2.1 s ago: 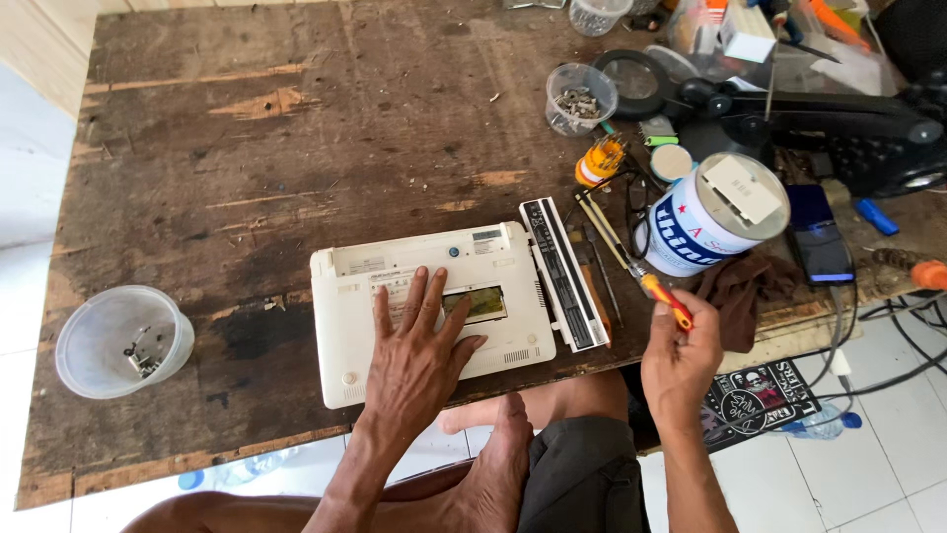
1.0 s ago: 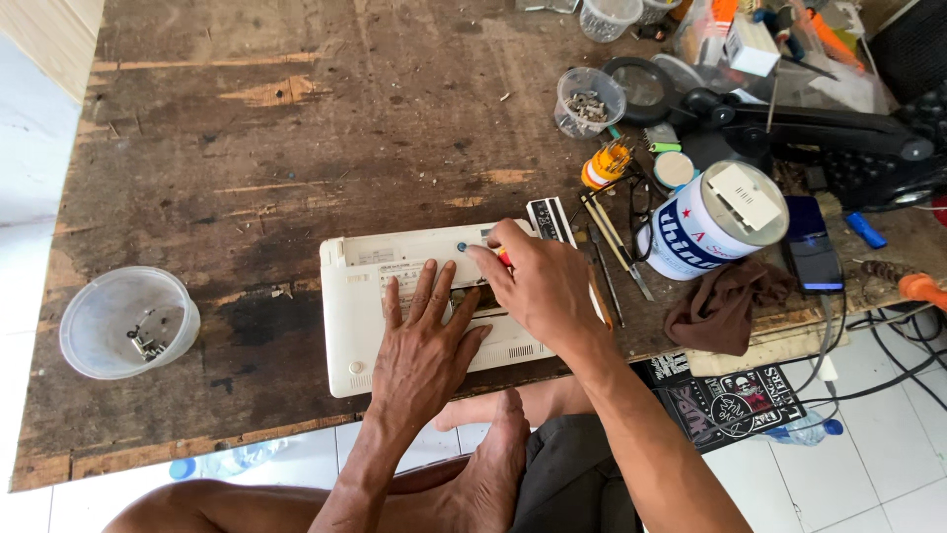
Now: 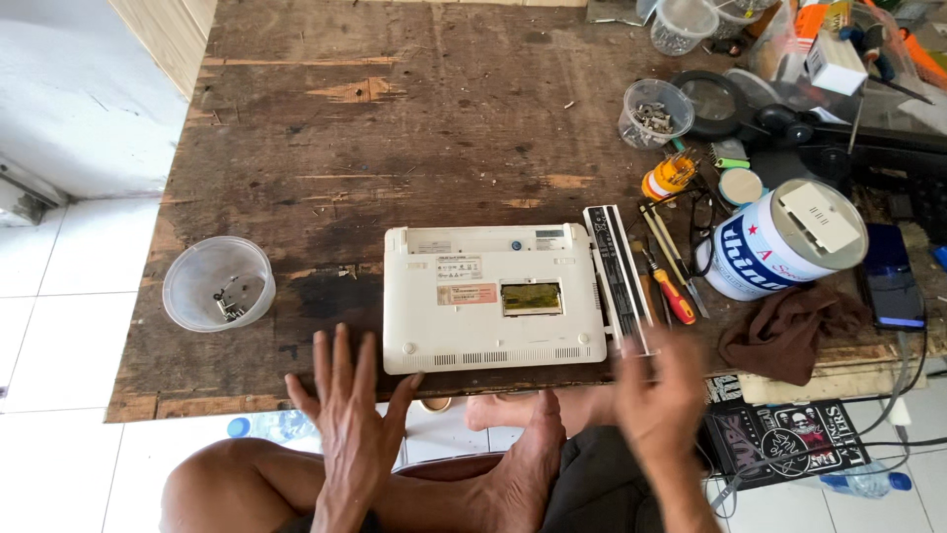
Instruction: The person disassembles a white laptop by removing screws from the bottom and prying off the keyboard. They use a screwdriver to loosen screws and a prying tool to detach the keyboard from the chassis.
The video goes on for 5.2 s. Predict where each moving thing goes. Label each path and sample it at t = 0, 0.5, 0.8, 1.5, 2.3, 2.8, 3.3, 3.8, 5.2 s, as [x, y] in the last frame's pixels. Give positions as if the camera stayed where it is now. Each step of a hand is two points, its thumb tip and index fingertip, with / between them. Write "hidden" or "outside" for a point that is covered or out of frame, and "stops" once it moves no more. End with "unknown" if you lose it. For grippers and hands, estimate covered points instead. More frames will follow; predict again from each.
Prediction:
white laptop: [493, 298] [493, 298] [491, 297] [483, 287] [470, 300] [483, 260] [488, 258] [482, 241] [459, 268]
left hand: [415, 380]/[371, 338] [414, 378]/[389, 331] [414, 378]/[389, 333] [403, 364]/[375, 331] [379, 361]/[384, 352] [370, 360]/[371, 328] [397, 354]/[364, 326] [451, 376]/[382, 326] [366, 216]/[428, 177]
right hand: [627, 343]/[636, 328] [550, 367]/[585, 322] [539, 371]/[582, 321] [524, 379]/[571, 326] [482, 368]/[500, 308] [535, 166]/[576, 195] [525, 176]/[585, 189] [588, 168]/[623, 218] [468, 447]/[447, 468]

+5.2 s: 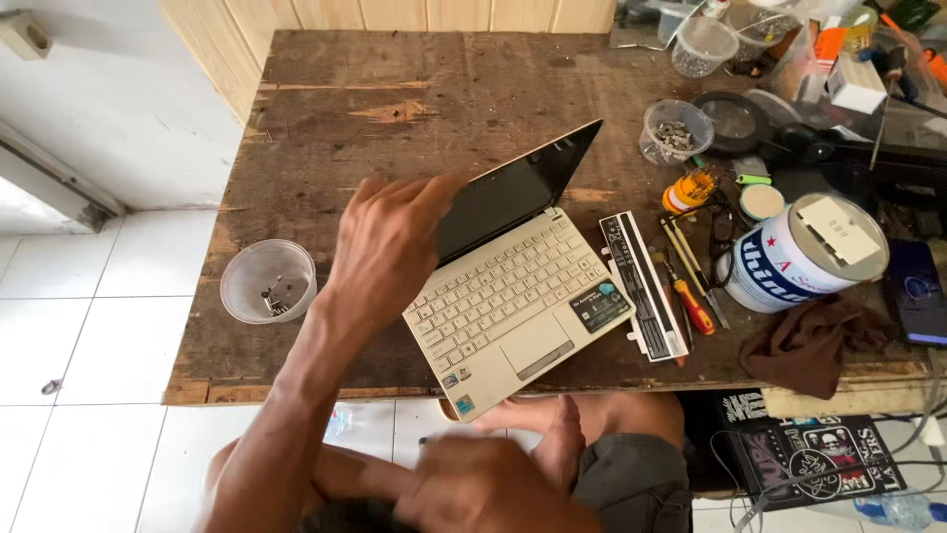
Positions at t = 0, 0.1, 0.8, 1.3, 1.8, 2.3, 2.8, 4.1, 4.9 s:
white laptop: [488, 266] [496, 266] [482, 258] [486, 255] [484, 283] [486, 282] [489, 284] [487, 293] [482, 259]
left hand: [407, 219]/[463, 184] [426, 236]/[430, 192] [452, 404]/[414, 342] [406, 365]/[376, 314] [436, 398]/[381, 347] [519, 335]/[491, 285] [517, 328]/[490, 283] [416, 427]/[392, 378] [403, 390]/[389, 345]
right hand: [492, 435]/[472, 457] [501, 404]/[484, 363] [601, 320]/[607, 286] [602, 339]/[626, 304] [585, 395]/[609, 363] [543, 340]/[559, 292] [539, 325]/[552, 276] [545, 414]/[579, 331] [584, 365]/[618, 317]

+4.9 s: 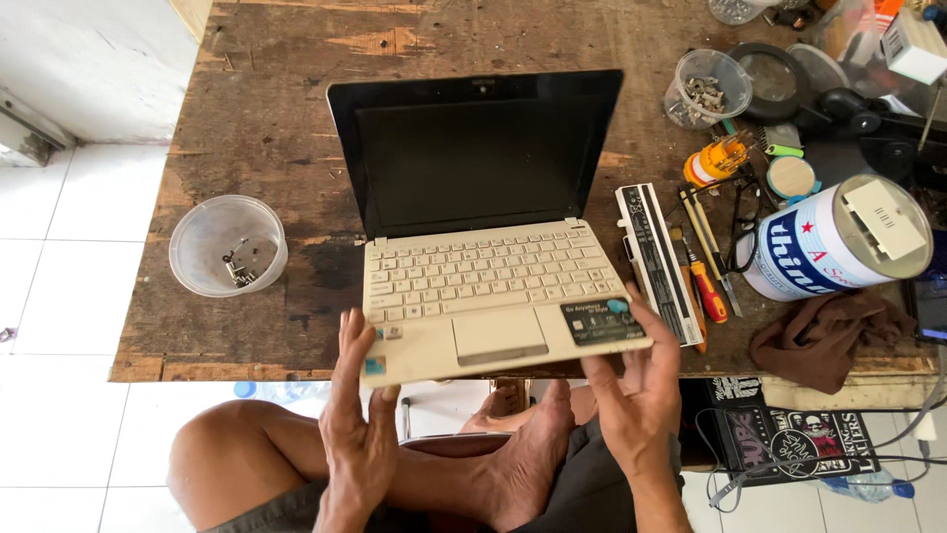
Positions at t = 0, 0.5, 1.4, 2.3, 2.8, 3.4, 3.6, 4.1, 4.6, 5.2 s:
white laptop: [481, 237] [475, 211] [484, 213] [486, 210] [486, 212] [475, 200] [472, 196] [473, 186] [472, 229] [472, 228]
left hand: [383, 385]/[367, 331] [358, 310]/[344, 252] [396, 323]/[355, 275] [415, 327]/[371, 293] [418, 327]/[376, 297] [404, 316]/[366, 270] [387, 293]/[372, 265] [364, 246]/[368, 224] [406, 269]/[345, 222] [378, 244]/[352, 204]
right hand: [590, 363]/[632, 310] [606, 303]/[636, 254] [601, 317]/[637, 263] [609, 306]/[647, 256] [607, 307]/[646, 256] [609, 283]/[660, 245] [627, 267]/[639, 237] [606, 230]/[638, 189] [617, 237]/[658, 183] [621, 230]/[659, 171]

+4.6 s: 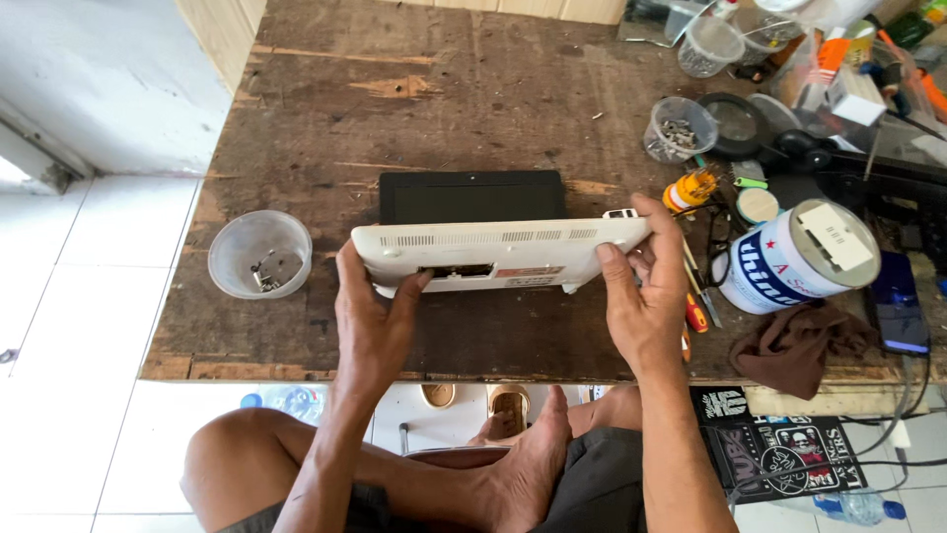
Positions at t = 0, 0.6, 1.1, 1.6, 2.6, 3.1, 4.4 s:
left hand: [422, 275]/[372, 234] [403, 249]/[380, 217] [399, 250]/[367, 218] [604, 237]/[582, 230] [609, 241]/[583, 241] [608, 252]/[583, 230] [623, 234]/[581, 211]
right hand: [604, 247]/[636, 202] [607, 241]/[637, 193] [622, 248]/[631, 211] [616, 245]/[627, 212] [619, 247]/[634, 214] [608, 257]/[623, 214] [637, 294]/[646, 247]

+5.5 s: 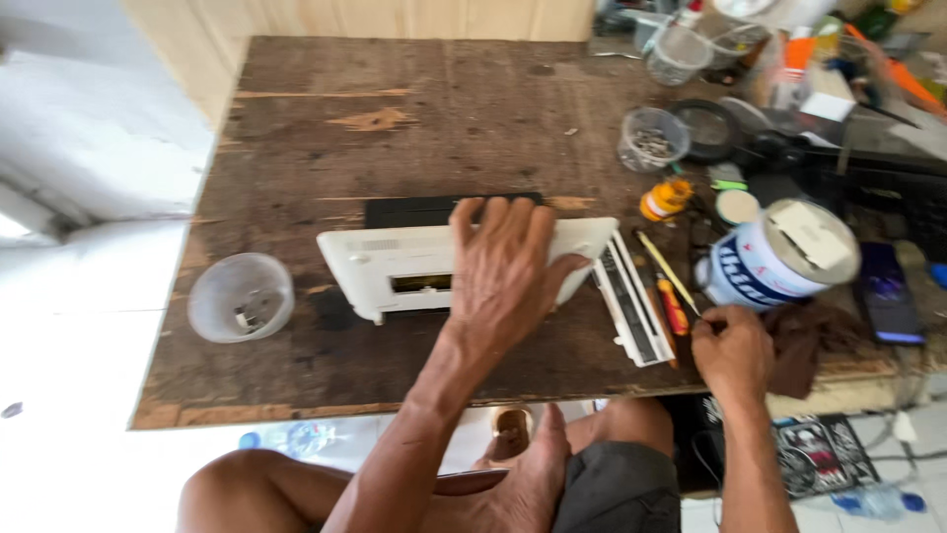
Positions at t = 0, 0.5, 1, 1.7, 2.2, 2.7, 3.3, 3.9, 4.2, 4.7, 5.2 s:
pry blade with pale yellow handle: [669, 272] [683, 255] [673, 226] [703, 296] [704, 296] [700, 301] [737, 256] [738, 231] [741, 251] [731, 259] [735, 243]
left hand: [593, 253]/[543, 239] [584, 258]/[543, 228] [577, 234]/[536, 207] [572, 230]/[537, 207] [572, 230]/[540, 203] [571, 232]/[540, 205] [570, 242]/[541, 218] [573, 240]/[539, 214] [568, 245]/[536, 220] [571, 237]/[539, 212] [572, 246]/[544, 219]
right hand: [706, 325]/[705, 317] [727, 273]/[732, 265] [666, 239]/[671, 213] [595, 228]/[586, 224] [597, 227]/[587, 226] [598, 228]/[586, 226] [604, 221]/[590, 232] [598, 229]/[580, 234] [612, 223]/[599, 222] [602, 224]/[590, 228] [610, 226]/[592, 231]

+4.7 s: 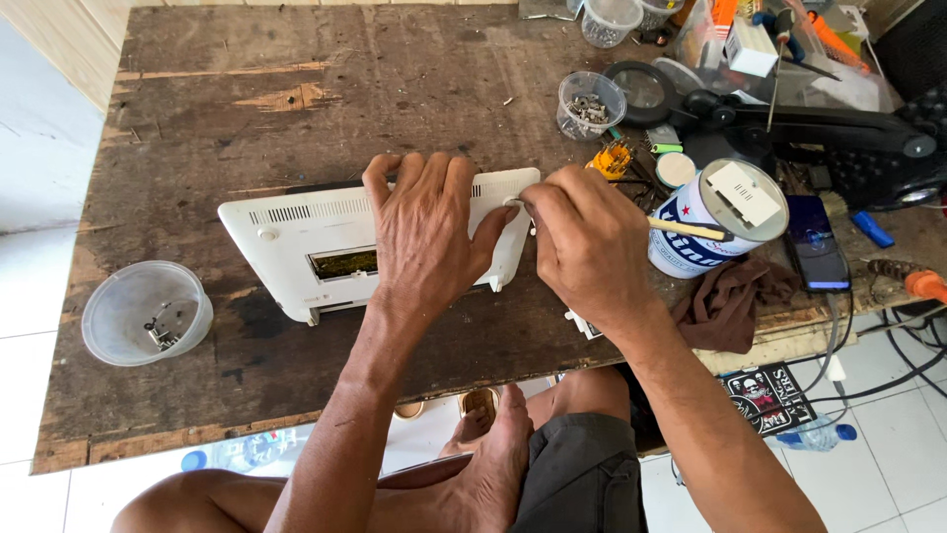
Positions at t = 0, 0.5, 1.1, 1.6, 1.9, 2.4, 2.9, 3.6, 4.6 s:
white laptop: [385, 244] [384, 249] [388, 245] [387, 237] [389, 236] [400, 240] [392, 239] [392, 231] [386, 222]
pry blade with pale yellow handle: [666, 225] [669, 207] [672, 175] [590, 239] [559, 264] [549, 317] [563, 359] hidden [539, 268]
left hand: [507, 213]/[470, 188] [509, 222]/[476, 195] [509, 226]/[477, 194] [491, 222]/[474, 168] [450, 228]/[419, 157] [301, 302]/[291, 271] [282, 313]/[277, 287] [290, 291]/[288, 265] [292, 287]/[290, 269]
right hand: [537, 197]/[523, 201] [546, 198]/[527, 205] [531, 201]/[534, 212] [564, 209]/[553, 200] [556, 279]/[555, 260] [529, 268]/[525, 250] [517, 278]/[521, 257] [512, 272]/[507, 255] [510, 274]/[513, 263]

